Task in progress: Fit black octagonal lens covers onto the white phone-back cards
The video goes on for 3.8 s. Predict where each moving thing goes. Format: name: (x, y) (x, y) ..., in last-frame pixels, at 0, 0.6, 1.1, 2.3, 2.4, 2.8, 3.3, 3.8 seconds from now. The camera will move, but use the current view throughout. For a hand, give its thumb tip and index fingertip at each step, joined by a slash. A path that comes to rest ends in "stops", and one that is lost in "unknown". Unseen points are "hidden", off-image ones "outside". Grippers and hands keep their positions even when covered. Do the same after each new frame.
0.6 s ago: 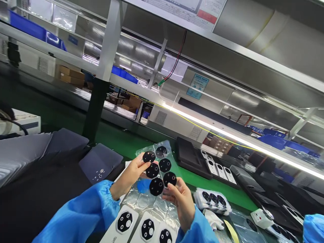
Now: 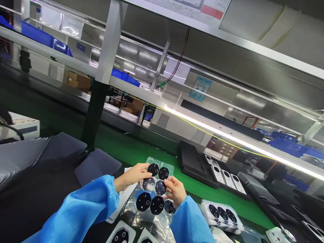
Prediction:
clear sheet of black lens covers: (154, 189) (150, 196) (147, 197) (145, 197) stops
clear protective film: (154, 189) (150, 197) (146, 198) (145, 199) (145, 199) (144, 199) (145, 198) (145, 201)
black octagonal lens cover: (157, 205) (152, 212) (149, 212) stops
left hand: (154, 170)/(154, 171) (151, 168)/(150, 167) (149, 171)/(149, 167) (149, 172)/(148, 169) (149, 172)/(148, 169) (147, 171)/(146, 167) (148, 170)/(148, 166) (155, 182)/(156, 178)
right hand: (163, 179)/(165, 182) (157, 188)/(156, 190) (156, 180)/(157, 176) (146, 176)/(146, 174) (146, 175)/(146, 174) (146, 178)/(146, 176) (148, 188)/(149, 188) (151, 191)/(147, 185)

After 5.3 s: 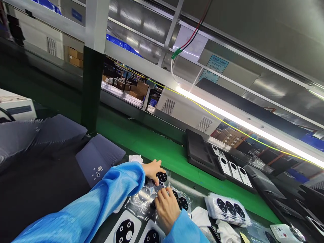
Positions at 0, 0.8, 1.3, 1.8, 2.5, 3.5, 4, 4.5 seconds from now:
clear sheet of black lens covers: (152, 189) (156, 204) stops
clear protective film: (152, 196) hidden hidden hidden (195, 186) (196, 191) (191, 180) (179, 183)
left hand: (160, 178)/(162, 172) (160, 182)/(163, 175) (158, 200)/(160, 194) (163, 199)/(165, 194) (180, 180)/(174, 176) (184, 182)/(184, 176) (198, 176)/(196, 174) (167, 182)/(173, 167)

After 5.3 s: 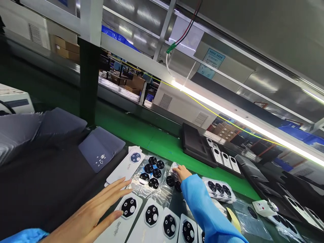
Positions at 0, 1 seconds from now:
black octagonal lens cover: (153, 183) (145, 177)
white phone-back card: (122, 223) (114, 228)
left hand: (116, 208)/(130, 190) (116, 227)/(134, 197)
right hand: (172, 174)/(171, 170) (141, 175)/(145, 171)

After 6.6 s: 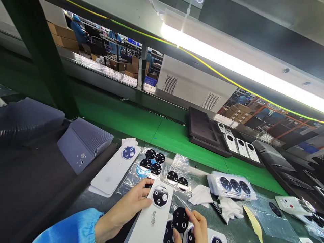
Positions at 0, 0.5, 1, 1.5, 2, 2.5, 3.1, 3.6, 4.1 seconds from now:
black octagonal lens cover: hidden hidden (177, 219) (175, 211) (180, 203) (188, 202) (178, 201) (167, 208) (161, 209)
white phone-back card: (152, 217) (152, 218) (150, 224) (151, 228) (152, 228) (151, 228) stops
left hand: (158, 200)/(159, 182) (157, 201)/(158, 184) (156, 209)/(159, 185) (154, 216)/(158, 188) (156, 213)/(156, 188) (159, 208)/(160, 186) (156, 214)/(161, 189) (155, 214)/(160, 187) (156, 214)/(160, 192)

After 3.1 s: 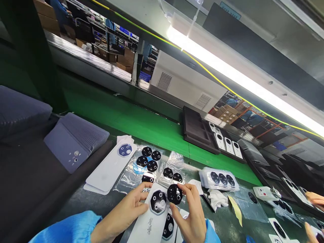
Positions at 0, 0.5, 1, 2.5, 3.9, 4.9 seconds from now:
black octagonal lens cover: (175, 194) (165, 201) (159, 202) (154, 203) (154, 203) (155, 213)
white phone-back card: (150, 220) (150, 220) (149, 220) (143, 222) (141, 226) (151, 222)
left hand: (156, 206)/(159, 184) (155, 206)/(157, 183) (156, 206)/(158, 187) (154, 194)/(153, 189) (156, 196)/(156, 193) (160, 222)/(159, 196)
right hand: (175, 201)/(176, 186) (167, 209)/(166, 190) (162, 211)/(160, 191) (153, 208)/(156, 191) (163, 210)/(159, 200) (163, 212)/(157, 209)

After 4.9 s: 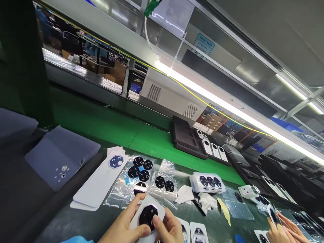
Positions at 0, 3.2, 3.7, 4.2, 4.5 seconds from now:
left hand: (154, 224)/(152, 202) (61, 157)/(60, 159) outside unknown

